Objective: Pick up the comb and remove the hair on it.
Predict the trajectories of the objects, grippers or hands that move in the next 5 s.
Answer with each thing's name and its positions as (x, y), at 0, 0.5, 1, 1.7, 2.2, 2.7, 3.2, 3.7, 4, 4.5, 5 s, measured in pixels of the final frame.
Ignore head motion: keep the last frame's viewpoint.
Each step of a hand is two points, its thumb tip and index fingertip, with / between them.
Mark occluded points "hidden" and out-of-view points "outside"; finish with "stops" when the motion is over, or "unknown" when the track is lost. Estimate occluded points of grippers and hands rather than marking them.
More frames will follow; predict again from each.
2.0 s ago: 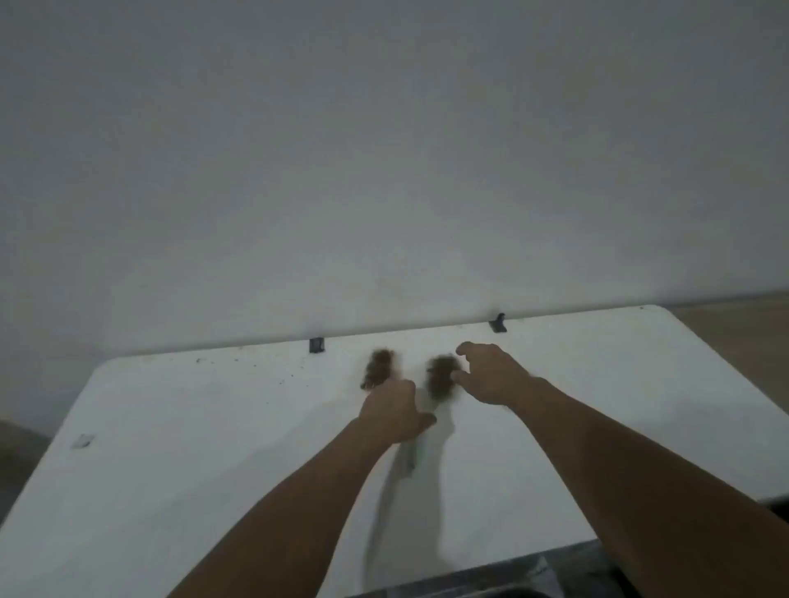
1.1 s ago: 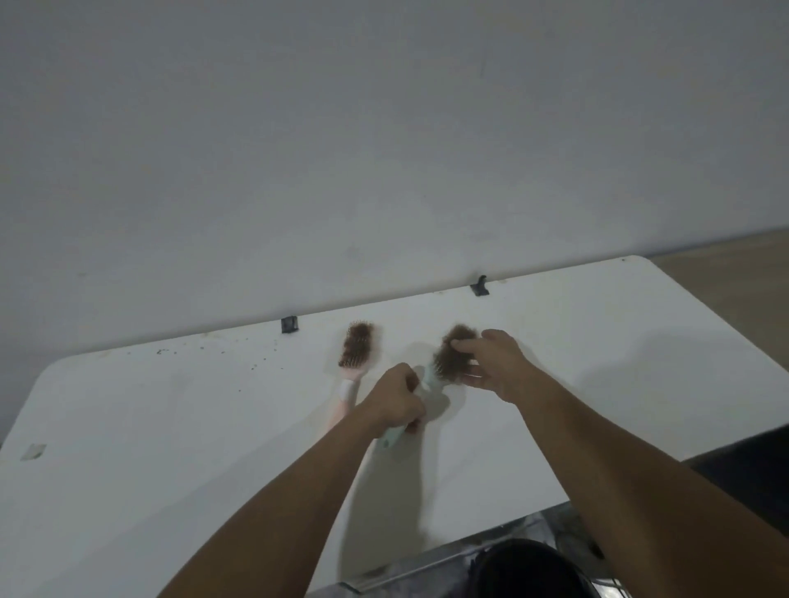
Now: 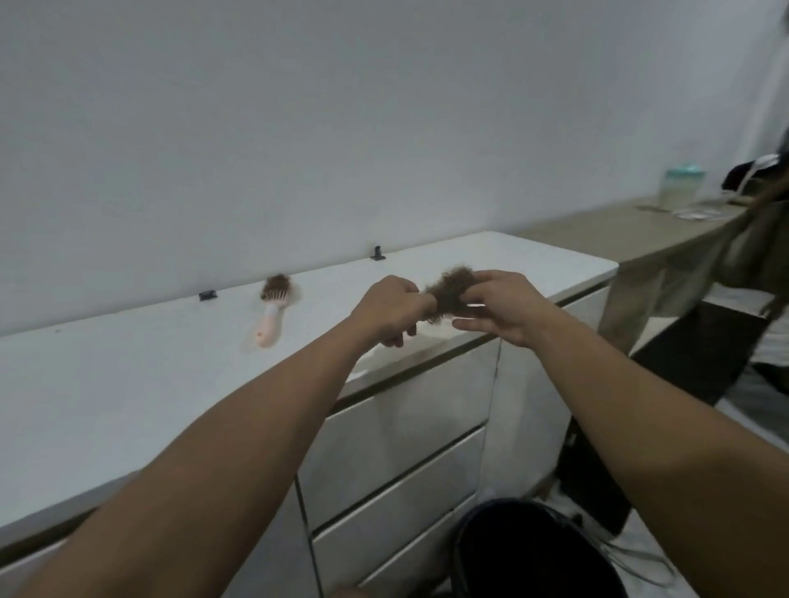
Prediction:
mint green hairbrush: (422, 316) (501, 410) (512, 515) (504, 546) (511, 548) (512, 552) (513, 555) (513, 549) (512, 547) (510, 546) (515, 552)
clump of brown hair: (451, 293) (531, 400) (527, 500) (516, 538) (525, 539) (524, 541) (526, 542) (528, 538) (530, 538) (531, 542) (541, 554)
left hand: (428, 311)/(421, 321) (522, 424)/(498, 431) (519, 501)/(497, 535) (512, 539)/(492, 578) (517, 541)/(500, 581) (514, 545)/(497, 587) (521, 549)/(505, 590) (523, 543)/(508, 579) (525, 544)/(509, 575) (527, 549)/(500, 572) (528, 558)/(501, 580)
right hand: (463, 304)/(457, 284) (544, 419)/(536, 396) (546, 515)/(547, 500) (533, 533)/(532, 530) (561, 519)/(556, 521) (570, 523)/(562, 517) (545, 536)/(540, 527) (551, 541)/(541, 514) (547, 520)/(543, 524) (557, 538)/(546, 522) (556, 529)/(546, 523)

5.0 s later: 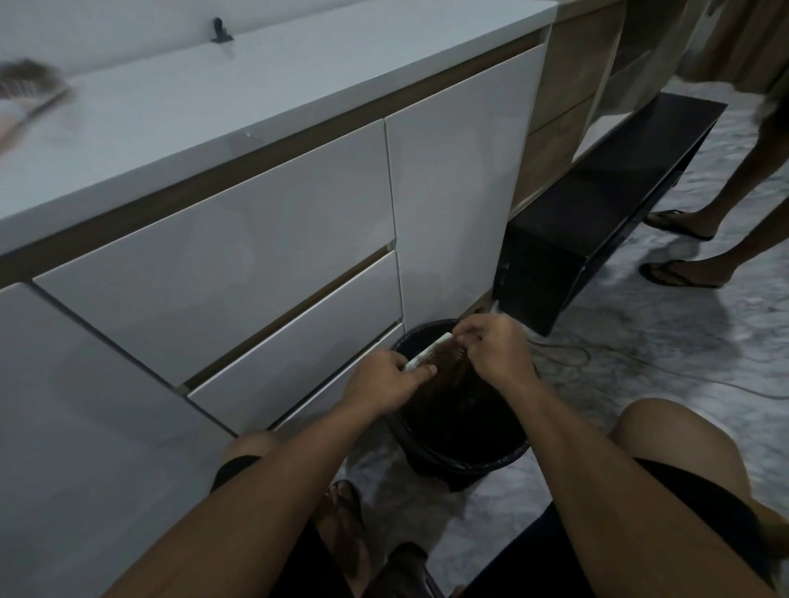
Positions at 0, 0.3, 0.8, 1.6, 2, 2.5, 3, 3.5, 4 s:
clump of brown hair: (445, 360) (440, 357) (441, 354) (444, 350) (444, 354) (431, 351) (434, 344) (447, 343) (451, 355)
left hand: (430, 366)/(401, 390) (428, 361)/(405, 388) (424, 362)/(408, 389) (424, 355)/(407, 385) (427, 356)/(410, 390) (414, 357)/(408, 385) (409, 355)/(406, 385) (410, 351)/(407, 381) (416, 354)/(412, 380)
right hand: (461, 335)/(451, 331) (462, 349)/(445, 325) (466, 347)/(453, 326) (446, 366)/(439, 318) (461, 334)/(455, 329) (433, 356)/(429, 344) (429, 361)/(429, 329) (465, 349)/(461, 326) (446, 357)/(452, 324)

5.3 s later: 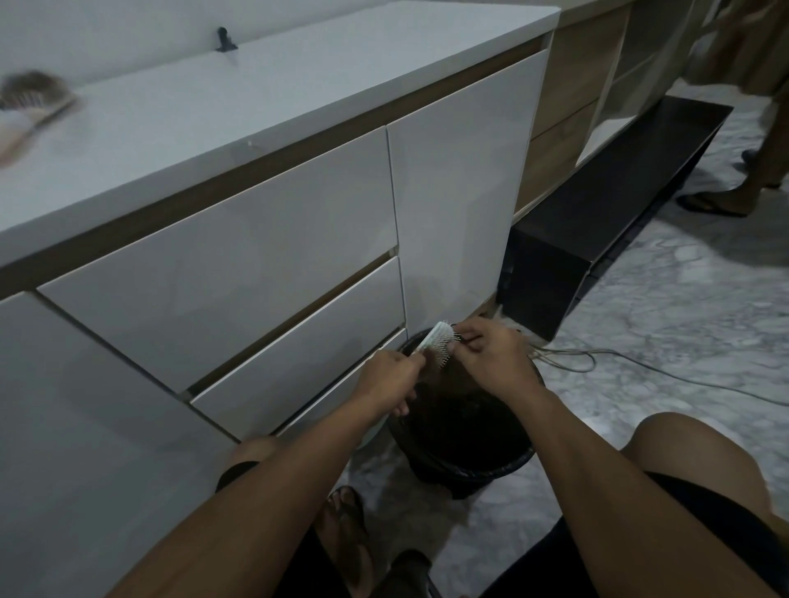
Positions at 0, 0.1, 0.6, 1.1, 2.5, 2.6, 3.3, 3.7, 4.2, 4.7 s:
clump of brown hair: (449, 371) (449, 373) (453, 364) (456, 374) (452, 375) (452, 367) (462, 372) (463, 378) (466, 393) hidden
left hand: (421, 359)/(420, 383) (423, 364)/(423, 384) (416, 358)/(415, 379) (429, 360)/(426, 382) (418, 362)/(430, 370) (413, 360)/(422, 366) (419, 358)/(424, 365) (426, 362)/(435, 368) (420, 357)/(423, 359) (421, 367)/(428, 368)
right hand: (451, 347)/(453, 334) (450, 351)/(452, 338) (471, 336)/(463, 330) (459, 341)/(461, 333) (447, 343)/(444, 334) (458, 334)/(454, 331) (471, 335)/(466, 325) (464, 341)/(466, 338) (472, 370)/(462, 360) (456, 360)/(457, 356)

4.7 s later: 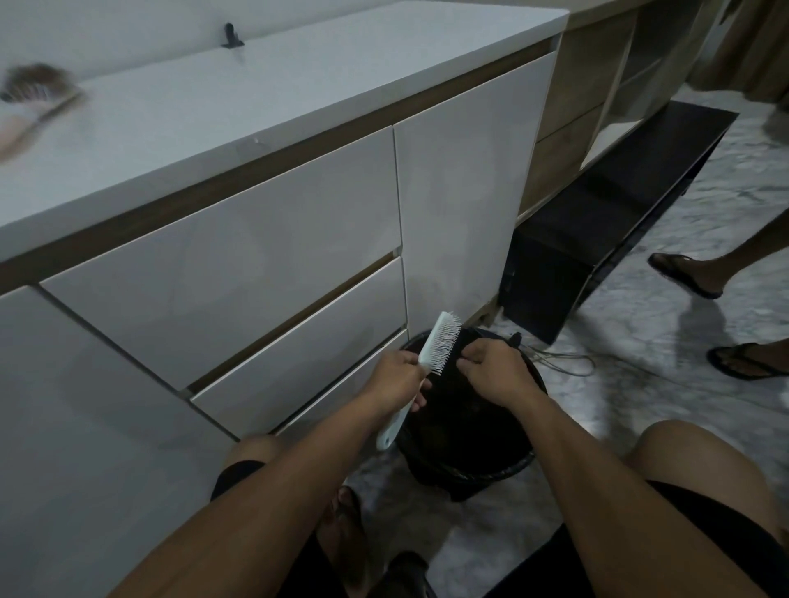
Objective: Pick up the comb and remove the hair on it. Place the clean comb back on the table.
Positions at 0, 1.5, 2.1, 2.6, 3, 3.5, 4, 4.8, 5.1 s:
mint green hairbrush: (425, 367) (440, 378) (435, 381) (428, 372) (432, 375) (432, 372) (427, 372) (350, 206) (195, 88)
left hand: (423, 369)/(429, 370) (446, 388)/(444, 381) (448, 396)/(443, 394) (436, 370)/(438, 380) (438, 391)/(439, 397) (435, 387)/(439, 390) (432, 390)/(432, 381) (338, 232)/(345, 189) (190, 119)/(168, 75)
right hand: (458, 362)/(459, 358) (484, 322)/(482, 335) (461, 336)/(462, 335) (454, 363)/(438, 329) (455, 334)/(448, 336) (466, 331)/(461, 330) (472, 323)/(481, 320) (399, 150)/(401, 127) (249, 23)/outside

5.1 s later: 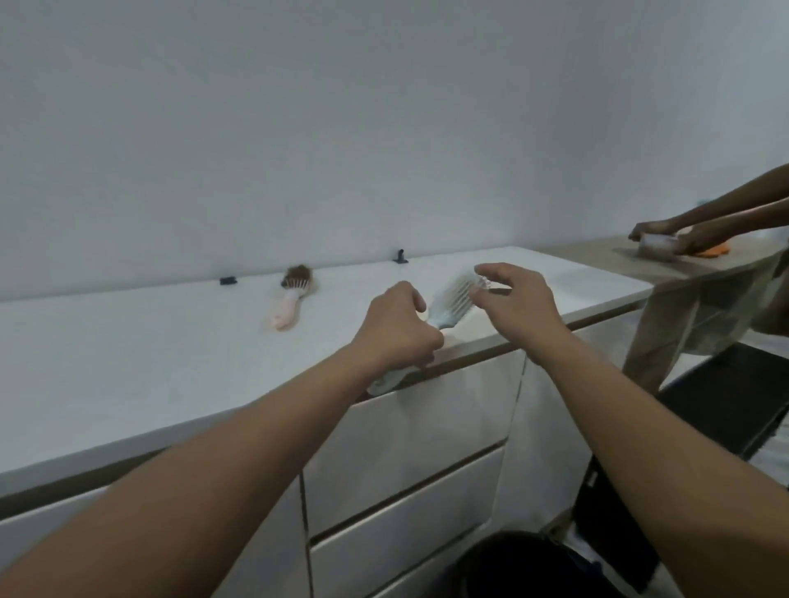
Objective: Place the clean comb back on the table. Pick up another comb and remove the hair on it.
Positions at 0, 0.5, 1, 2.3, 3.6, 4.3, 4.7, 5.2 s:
mint green hairbrush: (436, 321) (350, 305) (348, 317) (343, 301) stops
pink hairbrush: (291, 297) (291, 297) (291, 297) (285, 277) (537, 414) (549, 553) (544, 575) (534, 570)
clump of brown hair: (297, 275) (297, 275) (297, 275) (299, 254) (573, 392) (575, 540) (569, 566) (558, 563)
left hand: (431, 339)/(424, 311) (342, 315)/(339, 311) (341, 288)/(332, 287) (285, 292)/(269, 299) (580, 421)/(546, 427) (579, 532)/(546, 566) (574, 566)/(536, 590) (553, 559)/(530, 587)
right hand: (475, 291)/(473, 269) (372, 284)/(363, 274) (357, 276)/(346, 281) (303, 253)/(294, 253) (587, 393)/(594, 373) (599, 546)/(587, 518) (593, 563)/(588, 554) (579, 565)/(569, 521)

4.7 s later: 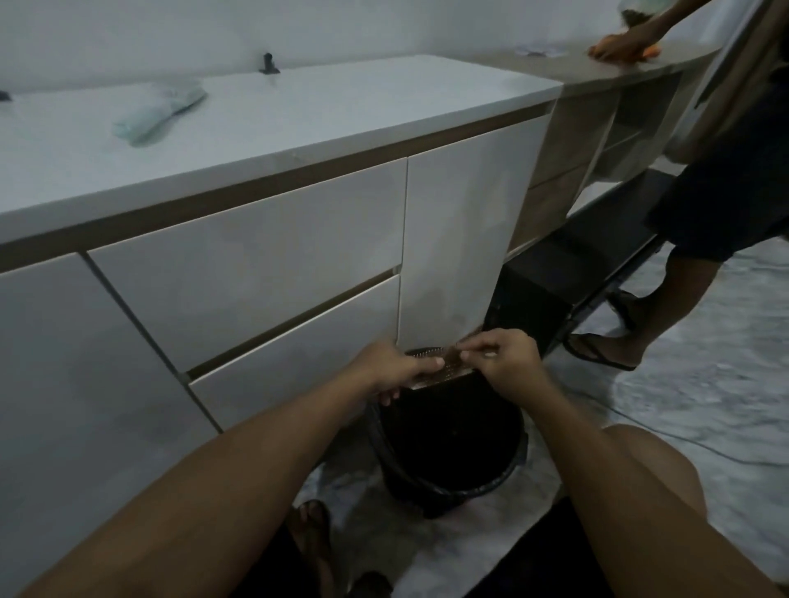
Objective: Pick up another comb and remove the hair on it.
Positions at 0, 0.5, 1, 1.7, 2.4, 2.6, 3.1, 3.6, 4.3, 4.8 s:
pink hairbrush: (419, 372) (413, 370) (409, 361) (414, 356) (415, 354) (414, 353) (409, 352) (408, 348) (414, 357) (413, 349)
clump of brown hair: (444, 363) (435, 362) (436, 357) (436, 353) (436, 348) (441, 346) (438, 353) (445, 352) (445, 361) (458, 358)
left hand: (443, 361)/(410, 384) (428, 359)/(407, 384) (419, 353)/(396, 380) (418, 351)/(405, 374) (426, 346)/(404, 372) (426, 346)/(402, 373) (423, 348)/(397, 375) (421, 342)/(396, 370) (427, 360)/(409, 374) (420, 351)/(402, 367)
right hand: (462, 356)/(459, 350) (451, 360)/(446, 327) (489, 345)/(474, 345) (465, 351)/(457, 348) (451, 354)/(450, 351) (464, 347)/(462, 348) (452, 350)/(446, 343) (435, 373)/(437, 331) (442, 352)/(441, 330) (476, 336)/(468, 334)

